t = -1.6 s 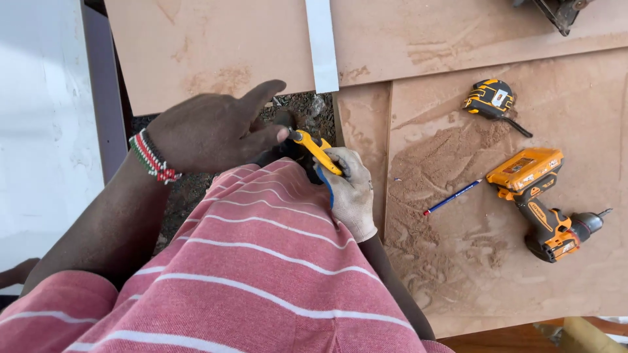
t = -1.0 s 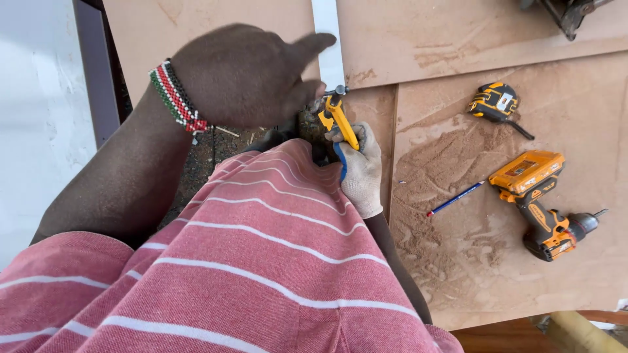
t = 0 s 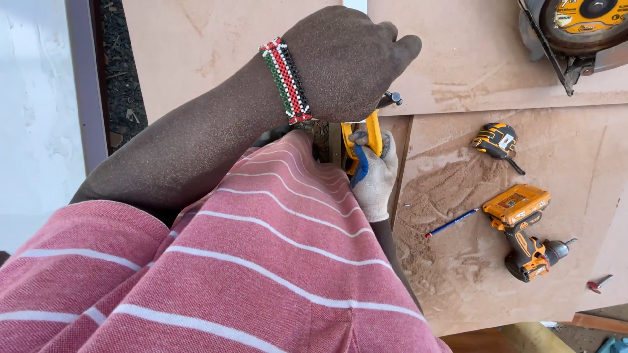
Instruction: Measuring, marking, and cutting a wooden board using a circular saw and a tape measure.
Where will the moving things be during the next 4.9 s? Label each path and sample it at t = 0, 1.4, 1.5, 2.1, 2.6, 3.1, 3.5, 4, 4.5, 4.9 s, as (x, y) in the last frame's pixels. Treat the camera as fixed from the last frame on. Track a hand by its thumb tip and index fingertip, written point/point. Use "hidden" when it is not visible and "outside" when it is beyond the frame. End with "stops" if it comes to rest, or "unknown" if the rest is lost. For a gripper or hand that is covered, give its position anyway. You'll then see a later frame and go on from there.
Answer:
yellow C-clamp: (370, 131) (371, 123) (371, 132) (371, 126) (370, 119) (369, 134) (369, 118) (364, 116) (358, 113) (361, 101)
left hand: (380, 82)/(396, 55) (391, 77)/(443, 1) (415, 96)/(461, 52) (437, 84)/(451, 31) (425, 68)/(416, 18) (418, 110)/(414, 88) (404, 65)/outside (394, 114)/(408, 117) (398, 149)/(382, 140) (396, 137)/(374, 142)
right hand: (357, 145)/(364, 145) (355, 132)/(362, 130) (355, 132)/(363, 130) (356, 129)/(363, 126) (355, 132)/(360, 127) (352, 128)/(360, 126) (354, 127)/(360, 124) (361, 128)/(358, 125) (351, 147)/(354, 140) (349, 136)/(345, 136)

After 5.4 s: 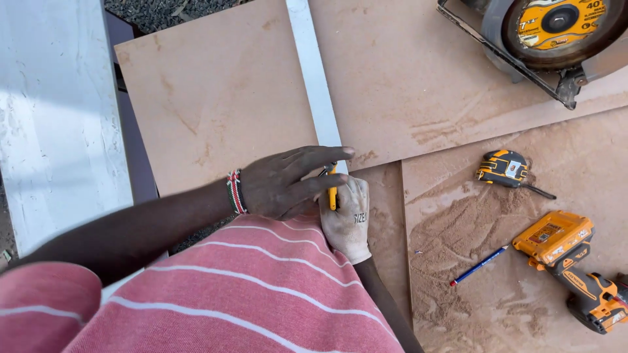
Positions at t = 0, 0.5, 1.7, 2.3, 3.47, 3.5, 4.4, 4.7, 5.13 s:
yellow C-clamp: (333, 188) (340, 181) (333, 191) (340, 169) (418, 257) (418, 261) (348, 258) (348, 258) (328, 252)
long brown wooden board: (422, 69) (422, 69) (422, 69) (422, 69) (422, 69) (422, 69) (334, 123) (331, 119) (340, 125)
white straightedge strip: (313, 74) (313, 74) (313, 74) (313, 74) (313, 74) (313, 74) (313, 74) (305, 154) (305, 160)
left hand: (321, 194)/(346, 177) (280, 156)/(330, 155) (379, 134)/(379, 124) (322, 150)/(325, 120) (179, 253)/(194, 261) (169, 251)/(188, 259) (254, 114)/(269, 113) (267, 106)/(280, 113) (278, 110)/(292, 111)
right hand: (322, 191)/(327, 188) (324, 195)/(330, 182) (330, 192)/(331, 186) (339, 184)/(343, 174) (400, 280)/(414, 264) (393, 285)/(406, 269) (222, 276)/(229, 309) (148, 207)/(166, 219) (155, 181)/(166, 180)

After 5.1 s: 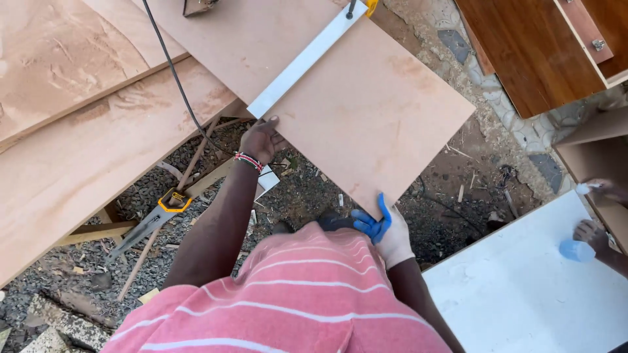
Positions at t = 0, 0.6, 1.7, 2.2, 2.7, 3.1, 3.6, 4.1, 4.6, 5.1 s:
yellow C-clamp: (368, 6) outside outside outside hidden hidden hidden hidden hidden hidden
orange circular saw: (199, 6) (199, 6) (199, 6) outside (237, 97) (245, 138) (237, 148) (238, 141) (239, 136) (238, 135)
long brown wooden board: (270, 39) (294, 44) (260, 32) stops
white straightedge strip: (306, 60) (332, 72) (336, 99) stops
left hand: (280, 117)/(277, 116) (311, 135)/(311, 133) outside outside (237, 4)/(251, 3) (256, 50)/(268, 11) outside outside stops
right hand: (378, 197)/(375, 194) (427, 205)/(423, 204) (256, 56)/(248, 26) outside (167, 51)/(185, 51) (189, 114)/(210, 115) (180, 132)/(203, 135) (180, 126)/(200, 129) (177, 120)/(202, 121) (175, 120)/(199, 123)

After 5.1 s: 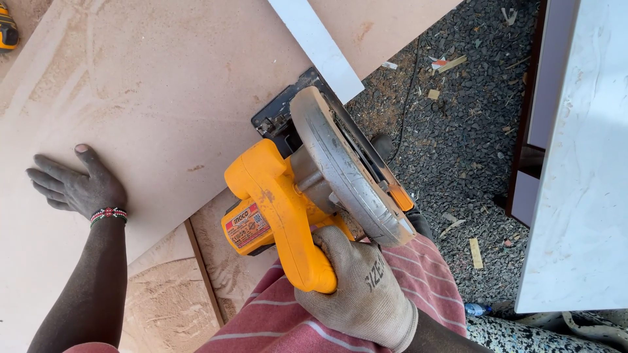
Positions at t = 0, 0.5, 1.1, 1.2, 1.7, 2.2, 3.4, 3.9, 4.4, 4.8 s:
orange circular saw: (306, 181) (303, 179) (301, 173) (301, 172) (300, 168) (296, 164) (271, 129) (260, 114) (238, 88) (225, 66)
left hand: (77, 148)/(33, 160) (76, 148)/(33, 159) (79, 147)/(34, 158) (79, 147)/(34, 158) (81, 148)/(35, 159) (85, 149)/(37, 160) (88, 151)/(38, 160) stops
right hand: (299, 280)/(308, 250) (294, 273)/(301, 241) (292, 266)/(300, 236) (293, 265)/(301, 237) (288, 259)/(299, 235) (277, 251)/(291, 225) (250, 211)/(267, 192) (236, 189)/(253, 169) (205, 155)/(221, 134) (182, 130)/(191, 106)

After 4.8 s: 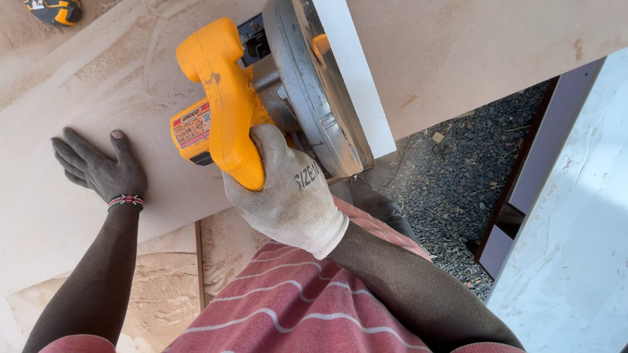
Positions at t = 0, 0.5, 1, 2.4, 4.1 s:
orange circular saw: (270, 93) (251, 65) (233, 42) (248, 31) (249, 54)
right hand: (233, 164)/(248, 147) (212, 132)/(227, 114) (187, 98)/(204, 84) (138, 54)/(153, 38) unknown

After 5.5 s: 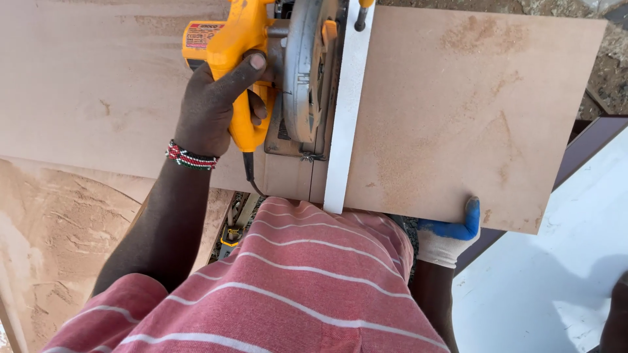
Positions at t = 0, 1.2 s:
right hand: (472, 199)/(469, 179) (472, 199)/(483, 185)

